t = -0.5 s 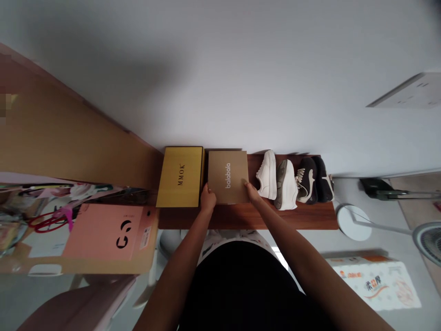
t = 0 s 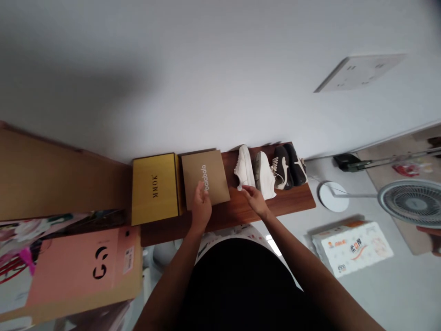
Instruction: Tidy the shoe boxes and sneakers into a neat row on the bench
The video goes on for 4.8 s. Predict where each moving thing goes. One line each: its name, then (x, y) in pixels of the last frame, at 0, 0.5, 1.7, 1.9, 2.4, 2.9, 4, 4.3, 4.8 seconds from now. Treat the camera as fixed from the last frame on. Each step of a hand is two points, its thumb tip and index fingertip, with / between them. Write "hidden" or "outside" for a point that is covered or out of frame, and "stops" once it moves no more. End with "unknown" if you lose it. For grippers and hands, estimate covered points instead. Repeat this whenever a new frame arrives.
white sneaker: (265, 176) (263, 175) (261, 165) (258, 164) stops
left hand: (206, 192)/(202, 182) (249, 192)/(241, 183) (250, 187)/(250, 184) (250, 184)/(250, 183) (248, 183)/(249, 182) (249, 185)/(249, 183) (273, 190)/(273, 182) (280, 192)/(277, 181) (279, 192)/(276, 187)
right hand: (242, 190)/(241, 187) (264, 201)/(269, 193) (259, 190)/(260, 187) (258, 189)/(258, 186) (257, 187)/(257, 184) (256, 187)/(255, 185) (287, 184)/(284, 181) (301, 182)/(298, 178) (292, 187)/(296, 183)

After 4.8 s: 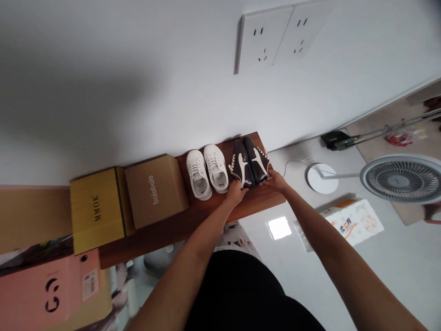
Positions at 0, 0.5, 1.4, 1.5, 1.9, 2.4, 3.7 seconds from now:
yellow MMOK shoe box: (99, 209) (99, 209) (99, 209) (99, 209) (99, 209) (99, 209) (54, 231)
brown balabala shoe box: (155, 191) (155, 191) (155, 191) (155, 191) (155, 191) (155, 191) (155, 200)
black sneaker with cream laces: (240, 165) (239, 161) (236, 158) (237, 158) (237, 157) (237, 156) (239, 161)
black sneaker with cream laces: (257, 160) (258, 156) (254, 152) (254, 152) (253, 152) (253, 152) (255, 156)
left hand: (246, 191)/(242, 186) (248, 188)/(246, 185) (246, 179)/(247, 179) (246, 179)/(247, 178) (247, 178)/(248, 177) (246, 182)/(248, 173) (75, 262)/(64, 262)
right hand: (260, 184)/(264, 179) (260, 181)/(266, 178) (260, 174)/(259, 172) (260, 175)/(258, 173) (257, 174)/(256, 173) (258, 175)/(255, 171) (153, 229)/(172, 220)

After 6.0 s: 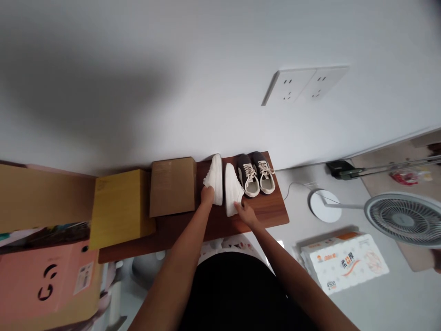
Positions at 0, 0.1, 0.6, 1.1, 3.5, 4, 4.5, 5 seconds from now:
yellow MMOK shoe box: (120, 208) (120, 208) (120, 208) (120, 208) (99, 221) (87, 226) (69, 233) (98, 226)
black sneaker with cream laces: (248, 175) (248, 175) (248, 172) hidden (226, 187) stops
right hand: (238, 204)/(239, 207) (246, 203)/(247, 201) (281, 183)/(276, 187) (281, 189)/(282, 189) (124, 232)/(136, 225) (123, 237)/(142, 220) (102, 246)/(121, 226) (112, 248)/(136, 221)

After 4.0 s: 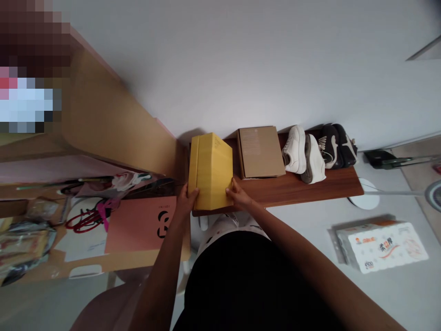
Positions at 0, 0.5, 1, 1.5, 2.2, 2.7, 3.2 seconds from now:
yellow MMOK shoe box: (211, 171) (211, 171) (222, 170) (220, 169) (211, 165) stops
left hand: (197, 188)/(192, 182) (209, 192)/(198, 180) (201, 179)/(204, 179) (202, 182)/(206, 183) (198, 177)/(194, 175) (199, 175)/(196, 172) unknown
right hand: (224, 188)/(227, 179) (222, 190)/(222, 179) (235, 190)/(238, 175) (238, 188)/(238, 176) (225, 182)/(226, 174) (227, 179)/(226, 174) (229, 177)/(232, 170)

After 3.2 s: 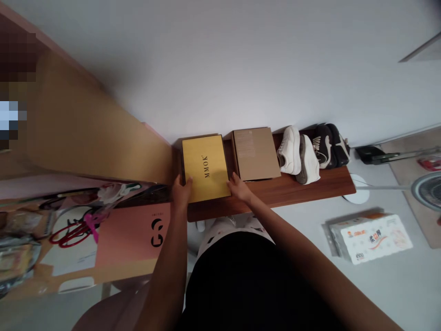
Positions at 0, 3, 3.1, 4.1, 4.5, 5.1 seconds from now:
right hand: (225, 181)/(228, 173) (271, 175)/(267, 163) (274, 175)/(273, 162) (283, 169)/(275, 164) (272, 166)/(266, 164) (267, 166)/(262, 165)

